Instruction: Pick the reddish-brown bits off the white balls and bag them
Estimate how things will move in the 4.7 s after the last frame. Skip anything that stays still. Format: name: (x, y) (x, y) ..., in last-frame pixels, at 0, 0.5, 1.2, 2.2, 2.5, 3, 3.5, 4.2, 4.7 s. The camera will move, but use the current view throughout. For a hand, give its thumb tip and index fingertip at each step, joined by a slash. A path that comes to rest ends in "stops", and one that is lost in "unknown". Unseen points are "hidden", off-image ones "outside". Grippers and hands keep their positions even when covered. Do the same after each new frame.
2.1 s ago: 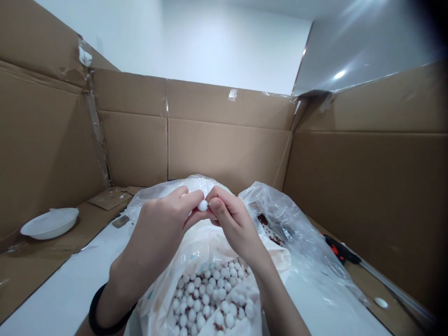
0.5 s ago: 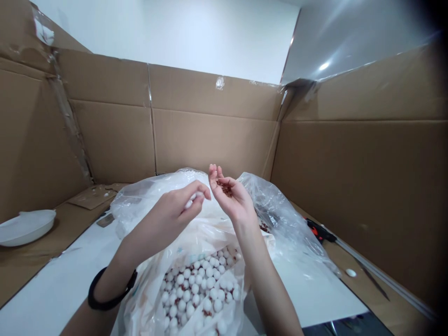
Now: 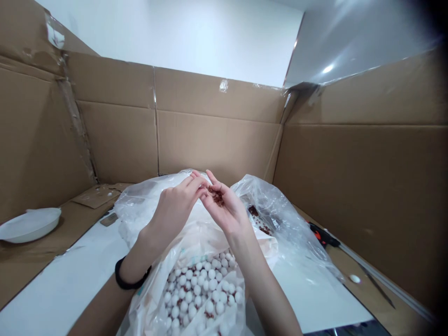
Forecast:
handful of white balls: hidden hidden (185, 187) (181, 185) (181, 187) (183, 189) (193, 194) (199, 195) (190, 188)
left hand: (203, 189)/(205, 190) (196, 189)/(198, 190) (194, 180)/(194, 184) (194, 185)/(190, 185) (194, 188)/(189, 188) (196, 190)/(189, 193) (207, 199)/(204, 197) (209, 195)/(210, 194) (203, 185)/(205, 182)
right hand: (208, 188)/(209, 171) (204, 189)/(200, 169) (204, 170)/(207, 190) (204, 176)/(202, 198) (199, 177)/(194, 199) (198, 179)/(197, 199) (221, 177)/(229, 181) (218, 183)/(211, 171) (212, 179)/(216, 179)

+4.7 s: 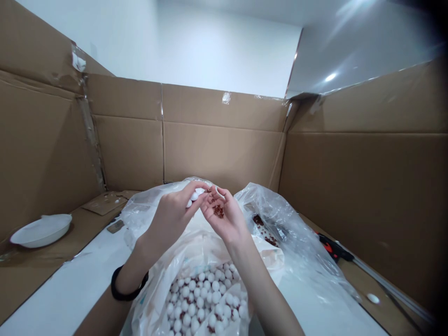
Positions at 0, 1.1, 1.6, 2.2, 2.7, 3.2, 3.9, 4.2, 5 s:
handful of white balls: (194, 197) (185, 196) (189, 199) (189, 202) (189, 207) (187, 206) (183, 205) (185, 204) (188, 201)
handful of reddish-brown bits: (218, 211) (213, 205) (219, 209) hidden hidden hidden hidden hidden (220, 200)
left hand: (206, 194)/(208, 191) (202, 190)/(205, 189) (204, 197)/(203, 194) (201, 202)/(194, 199) (203, 209)/(201, 202) (203, 206)/(190, 203) (200, 206)/(188, 207) (200, 205)/(186, 209) (204, 201)/(201, 198)
right hand: (215, 188)/(219, 188) (207, 182)/(210, 202) (211, 187)/(215, 207) (215, 197)/(212, 217) (221, 198)/(216, 218) (210, 199)/(210, 221) (203, 194)/(206, 216) (201, 194)/(206, 215) (215, 179)/(215, 198)

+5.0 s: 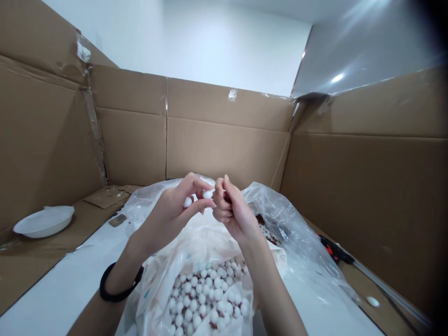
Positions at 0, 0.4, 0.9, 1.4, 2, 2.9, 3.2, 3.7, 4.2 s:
handful of white balls: (196, 198) (208, 209) (181, 212) (150, 191) (169, 190) (193, 186) (193, 190) (193, 193) (194, 195)
handful of reddish-brown bits: (227, 198) (233, 198) (230, 198) hidden hidden (232, 206) hidden hidden hidden
left hand: (213, 199)/(209, 195) (215, 214)/(222, 211) (199, 180)/(206, 184) (145, 175)/(152, 174) (170, 180)/(174, 170) (198, 175)/(206, 177) (210, 186)/(213, 175) (211, 191)/(215, 188) (212, 196)/(203, 197)
right hand: (223, 176)/(223, 196) (230, 190)/(231, 181) (226, 187)/(221, 176) (201, 192)/(204, 192) (206, 189)/(199, 184) (226, 179)/(220, 183) (230, 179)/(226, 190) (226, 183)/(222, 196) (224, 183)/(222, 197)

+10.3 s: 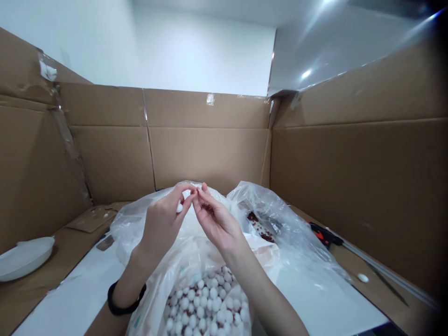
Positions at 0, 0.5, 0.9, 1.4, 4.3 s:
handful of white balls: (181, 203) (166, 211) (186, 199) (188, 200) hidden
left hand: (194, 196)/(195, 193) (171, 189)/(169, 204) (197, 197)/(193, 198) (199, 199)/(194, 201) (205, 216)/(214, 220)
right hand: (200, 193)/(204, 184) (197, 189)/(201, 189) (204, 184)/(209, 190) (206, 184)/(210, 191) (237, 234)/(238, 252)

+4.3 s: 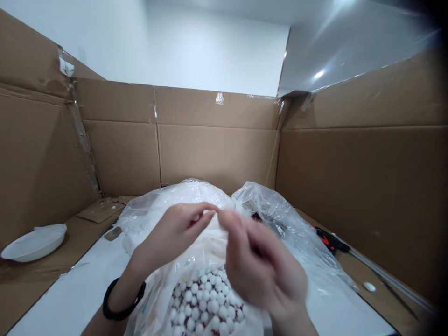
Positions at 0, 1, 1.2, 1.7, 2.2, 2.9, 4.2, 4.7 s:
handful of white balls: hidden (186, 203) (184, 200) (181, 197) (186, 204) (200, 193) (196, 196) (196, 195)
left hand: (213, 212)/(221, 217) (205, 198)/(208, 199) (203, 194)/(205, 199) (200, 193)/(199, 197) (186, 179)/(198, 193) (200, 188)/(197, 197) (194, 192)/(193, 199) (194, 192)/(194, 198)
right hand: (245, 231)/(245, 248) (211, 194)/(208, 185) (205, 193)/(209, 196) (202, 188)/(207, 208) (211, 182)/(221, 209) (208, 187)/(210, 213) (205, 187)/(203, 209) (204, 186)/(202, 209)

